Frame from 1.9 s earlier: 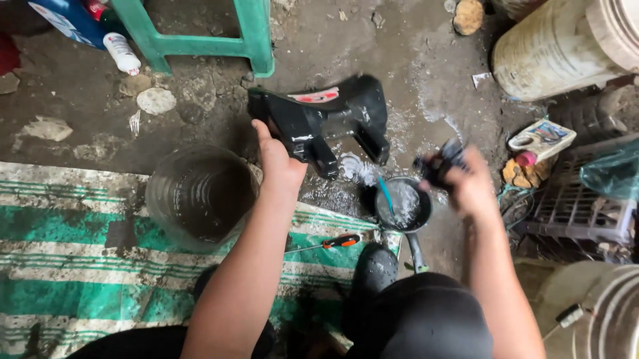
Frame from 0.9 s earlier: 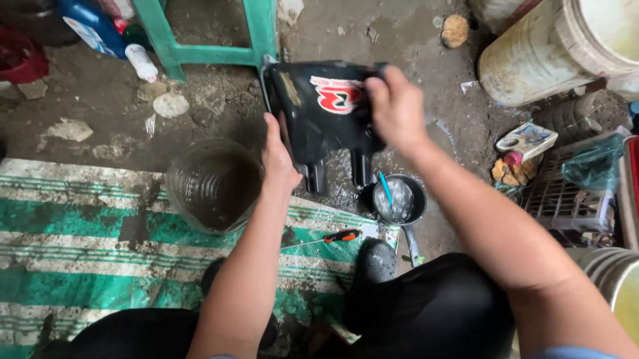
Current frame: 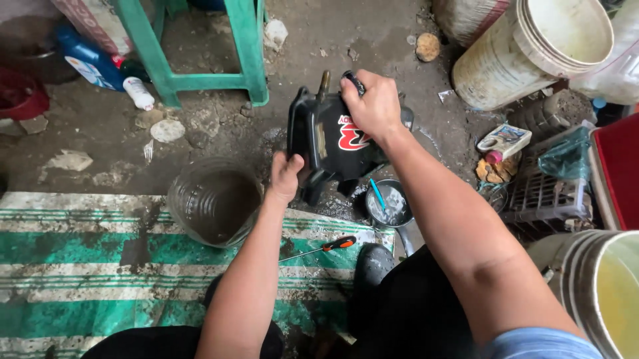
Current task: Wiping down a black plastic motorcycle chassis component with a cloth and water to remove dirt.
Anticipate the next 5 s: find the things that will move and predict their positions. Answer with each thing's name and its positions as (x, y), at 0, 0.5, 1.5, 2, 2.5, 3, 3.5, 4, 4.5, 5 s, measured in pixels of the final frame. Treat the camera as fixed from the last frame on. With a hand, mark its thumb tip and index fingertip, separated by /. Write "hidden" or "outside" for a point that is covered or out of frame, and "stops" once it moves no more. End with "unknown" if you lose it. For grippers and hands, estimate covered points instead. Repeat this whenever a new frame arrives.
black plastic motorcycle cover with red sticker: (341, 135) (310, 129) (351, 155) (322, 144) (327, 149) (330, 147) (315, 161) (325, 152) (316, 139) (318, 150)
dark wet cloth: (354, 83) (346, 58) (383, 92) (370, 93) (337, 101) (354, 86) (317, 120) (346, 103) (333, 114) (330, 117)
left hand: (301, 158)/(313, 157) (263, 123)/(265, 142) (306, 177)/(333, 138) (320, 167)/(308, 114) (333, 169)/(325, 120) (332, 182)/(330, 131) (322, 175)/(311, 127) (325, 184)/(318, 134) (321, 165)/(312, 115) (320, 175)/(316, 125)
right hand: (346, 80)/(367, 97) (349, 64)/(349, 53) (388, 65)/(384, 73) (381, 67)/(382, 69) (321, 104)/(326, 89) (346, 88)/(349, 75) (319, 130)/(314, 123) (343, 98)/(339, 91) (327, 108)/(327, 100) (331, 110)/(327, 99)

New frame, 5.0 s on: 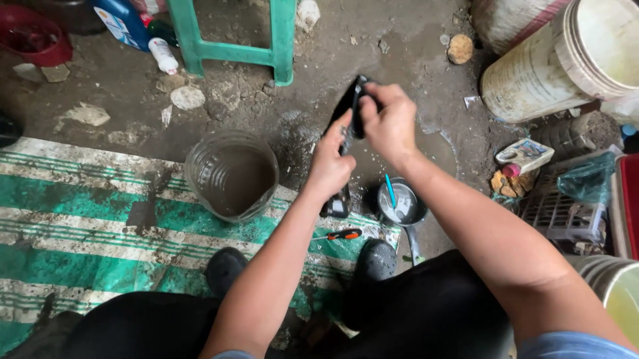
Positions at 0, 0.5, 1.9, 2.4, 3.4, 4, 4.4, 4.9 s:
black plastic motorcycle cover with red sticker: (347, 138) (353, 135) (346, 138) (347, 145) (343, 137) (333, 116) (339, 124) (355, 127)
dark wet cloth: (364, 106) (374, 109) (359, 79) (374, 84) (347, 122) (386, 142) (400, 208) (404, 173)
left hand: (345, 164)/(350, 112) (348, 167)/(354, 117) (347, 164)/(348, 113) (351, 163)/(354, 117) (342, 155)/(341, 100) (332, 142)/(327, 88) (330, 152)/(325, 99) (347, 148)/(350, 99)
right hand: (367, 98)/(365, 87) (377, 84)/(375, 77) (370, 68)/(369, 67) (351, 104)/(348, 106) (351, 125)/(338, 111) (381, 142)/(372, 140) (399, 220)/(403, 207) (398, 181)/(395, 163)

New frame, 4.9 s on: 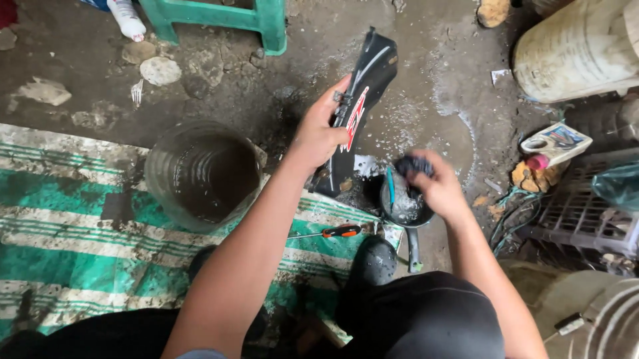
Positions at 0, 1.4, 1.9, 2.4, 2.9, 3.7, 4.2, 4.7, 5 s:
black plastic motorcycle cover with red sticker: (355, 115) (346, 111) (350, 123) (376, 153) (329, 154) (339, 165) (343, 152) (352, 139) (329, 136)
dark wet cloth: (412, 169) (373, 106) (334, 97) (422, 72) (373, 120) (375, 132) (366, 143) (370, 128) (344, 140)
left hand: (345, 140)/(350, 80) (343, 137)/(338, 64) (340, 152)/(335, 83) (354, 176)/(364, 114) (344, 142)/(340, 87) (348, 162)/(354, 111) (355, 159)/(352, 148) (352, 176)/(358, 168) (348, 166)/(348, 156)
right hand: (404, 178)/(402, 155) (377, 120)/(359, 112) (362, 118)/(342, 102) (427, 66)/(428, 64) (383, 114)/(361, 102) (375, 109)/(370, 100) (376, 98)/(362, 95) (356, 85)/(350, 97) (336, 116)/(331, 104)

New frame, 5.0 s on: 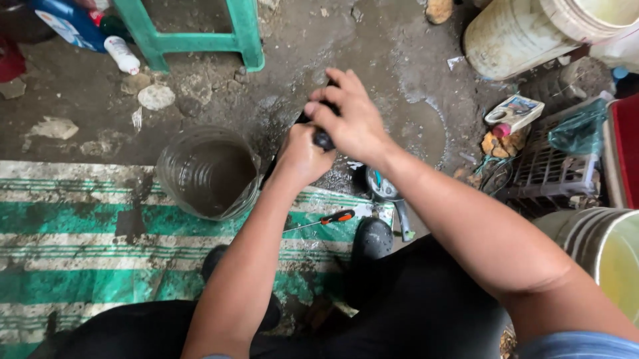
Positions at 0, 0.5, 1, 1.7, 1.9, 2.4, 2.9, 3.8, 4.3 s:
black plastic motorcycle cover with red sticker: (312, 125) (354, 122) (324, 113) (338, 131) (353, 129) (339, 108) (331, 109) (326, 116) (322, 113)
dark wet cloth: (324, 125) (373, 96) (339, 134) (366, 101) (375, 90) (383, 69) (386, 185) (316, 92) (325, 94)
left hand: (332, 147)/(330, 140) (365, 181)/(361, 156) (359, 156)/(328, 136) (352, 153)/(322, 146) (355, 163)/(324, 155) (341, 141)/(320, 139) (288, 118)/(299, 131) (312, 104)/(319, 100) (310, 107)/(313, 99)
right hand: (314, 103)/(310, 97) (356, 54)/(365, 84) (308, 92)/(330, 104) (312, 85)/(321, 89) (363, 51)/(383, 79) (383, 27)/(393, 58) (384, 194)/(387, 183) (322, 106)/(314, 93) (326, 104)/(323, 82)

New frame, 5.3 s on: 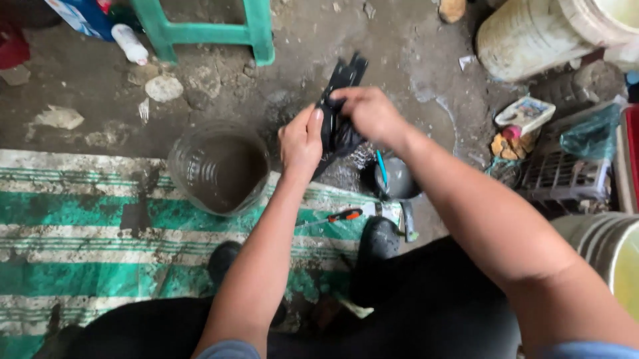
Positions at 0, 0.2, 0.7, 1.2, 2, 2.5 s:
black plastic motorcycle cover with red sticker: (336, 120) (335, 114) (335, 98) (341, 94) (332, 99) (335, 103)
dark wet cloth: (342, 125) (358, 119) (318, 119) (328, 92) (343, 126) (334, 85)
left hand: (317, 113)/(318, 106) (307, 103)/(304, 99) (290, 104)/(305, 109) (281, 98)/(297, 101) (267, 99)/(283, 98) (285, 104)/(300, 115)
right hand: (341, 117)/(327, 105) (363, 101)/(350, 85) (320, 118)/(312, 104) (340, 113)/(325, 93) (348, 136)/(334, 124) (352, 96)/(344, 75)

